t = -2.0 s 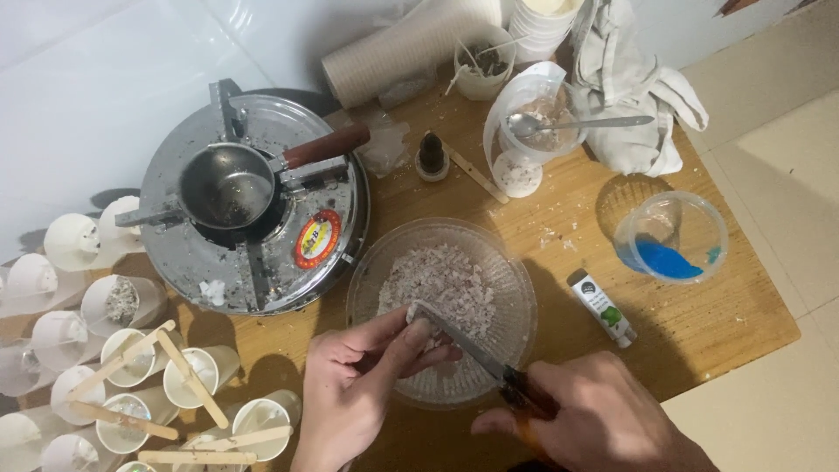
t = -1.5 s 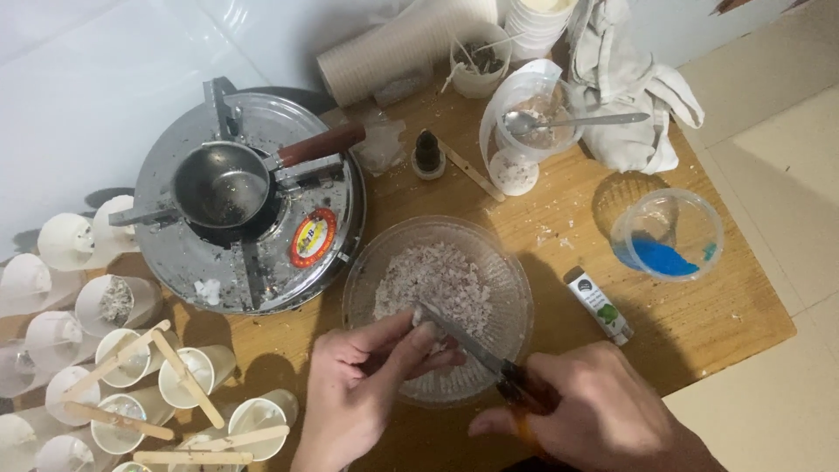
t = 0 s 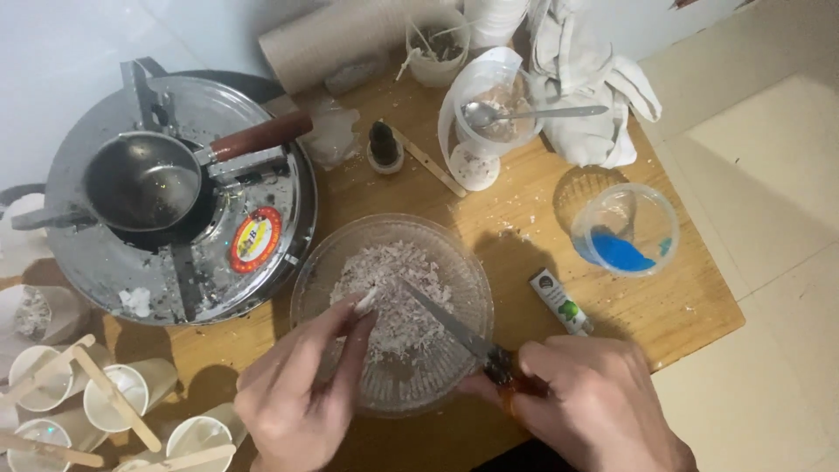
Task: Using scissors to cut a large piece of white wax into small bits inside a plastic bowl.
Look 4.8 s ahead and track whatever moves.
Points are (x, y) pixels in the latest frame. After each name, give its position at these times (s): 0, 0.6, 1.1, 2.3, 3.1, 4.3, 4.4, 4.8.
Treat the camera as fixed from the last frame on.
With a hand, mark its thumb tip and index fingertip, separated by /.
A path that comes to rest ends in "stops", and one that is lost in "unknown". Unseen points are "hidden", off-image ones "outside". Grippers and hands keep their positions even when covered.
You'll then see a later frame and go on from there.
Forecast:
orange-handled scissors: (493, 358) (489, 354) (486, 346) (490, 339) (490, 334) stops
piece of white wax: (367, 302) (386, 321) (396, 344) (395, 338) (392, 334) (380, 332) stops
left hand: (367, 319)/(350, 305) (388, 342)/(372, 326) (394, 366)/(386, 350) (392, 361)/(396, 337) (386, 354)/(393, 333) (375, 348)/(380, 331) (377, 348)/(387, 336) (381, 345)/(388, 336)
right hand: (466, 395)/(535, 399) (472, 400)/(539, 380) (500, 354)/(541, 349) (491, 380)/(549, 345) (491, 376)/(548, 336) (511, 348)/(571, 343) (498, 360)/(561, 343) (529, 342)/(571, 337)

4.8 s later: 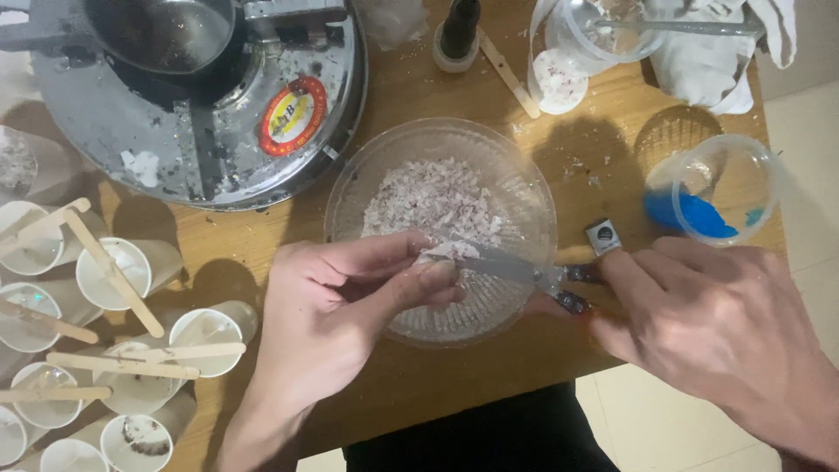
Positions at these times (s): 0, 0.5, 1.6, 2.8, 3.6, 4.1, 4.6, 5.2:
orange-handled scissors: (548, 275) (547, 284) (548, 289) (545, 278) (542, 286) (554, 302) (549, 297) (548, 292)
piece of white wax: (448, 252) (444, 252) (442, 247) (448, 258) (462, 259) (464, 265) (448, 264) (453, 264)
left hand: (448, 267)/(451, 259) (441, 267)/(434, 247) (447, 273)/(449, 255) (455, 268)/(456, 255) (461, 283)/(455, 252) (466, 286)/(462, 272) (459, 282)/(457, 269) (468, 283)/(469, 284)
right hand: (588, 295)/(640, 298) (592, 310)/(645, 318) (538, 344)/(618, 314) (573, 313)/(627, 298) (530, 356)/(611, 317) (529, 385)/(625, 342) (531, 370)/(618, 345) (545, 358)/(606, 334)

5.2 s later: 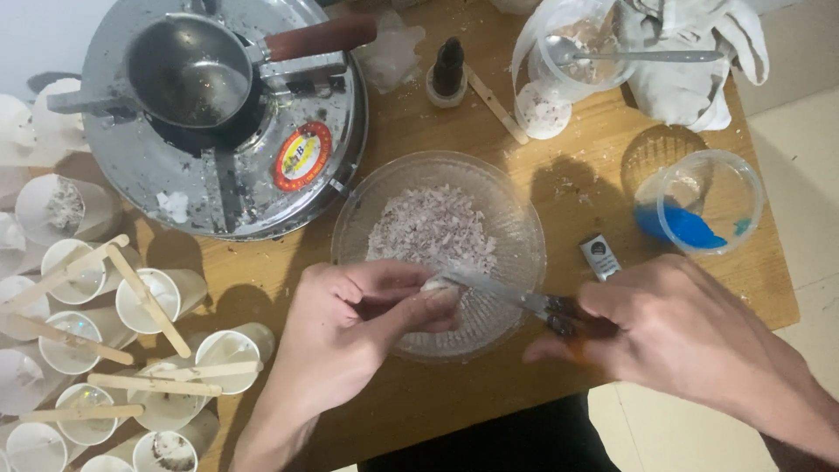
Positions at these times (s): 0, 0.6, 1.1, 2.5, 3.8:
piece of white wax: (440, 282) (439, 276) (434, 273) (426, 270) (421, 262)
left hand: (453, 298)/(457, 300) (448, 291)/(452, 287) (446, 286)/(450, 278) (437, 287)/(442, 275) (433, 279)/(439, 274)
right hand: (540, 370)/(597, 345) (532, 382)/(615, 343) (541, 368)/(559, 315) (528, 380)/(591, 335) (520, 367)/(581, 328)

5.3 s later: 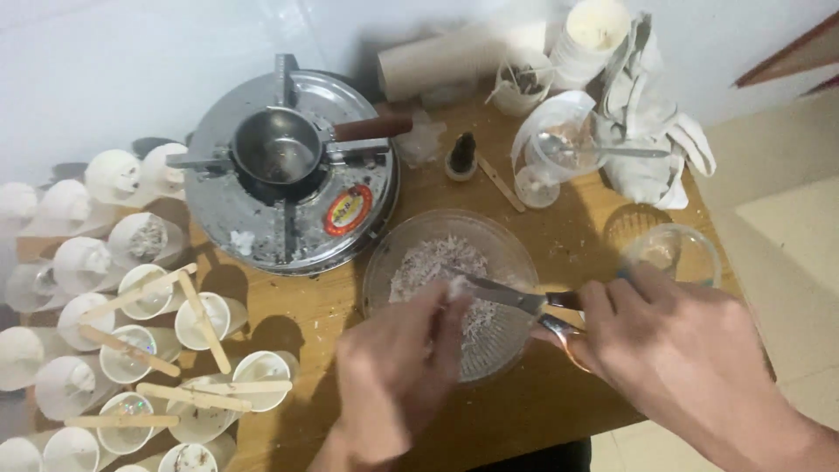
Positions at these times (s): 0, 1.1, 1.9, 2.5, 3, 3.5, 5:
orange-handled scissors: (537, 305) (596, 316) (558, 309) (539, 321) (534, 328) stops
piece of white wax: (458, 287) (437, 265) (455, 272) (461, 299) (455, 296) (450, 304) (445, 293)
left hand: (465, 302)/(462, 299) (443, 278)/(447, 262) (462, 289)/(456, 295) (471, 307)/(473, 341) (459, 314)/(469, 340) (454, 312)/(467, 335) (448, 308)/(461, 334)
right hand: (540, 329)/(622, 334) (574, 366)/(642, 361) (540, 345)/(606, 325) (535, 345)/(599, 343) (536, 356)/(598, 348) (531, 373)/(596, 347) (537, 387)/(576, 340)

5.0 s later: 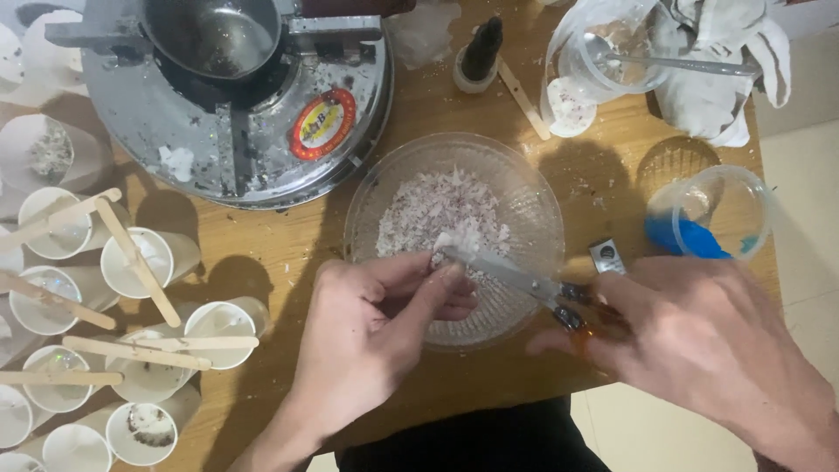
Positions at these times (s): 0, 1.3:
left hand: (457, 271)/(470, 302) (469, 269)/(497, 271)
right hand: (547, 354)/(598, 304) (549, 327)/(631, 316)

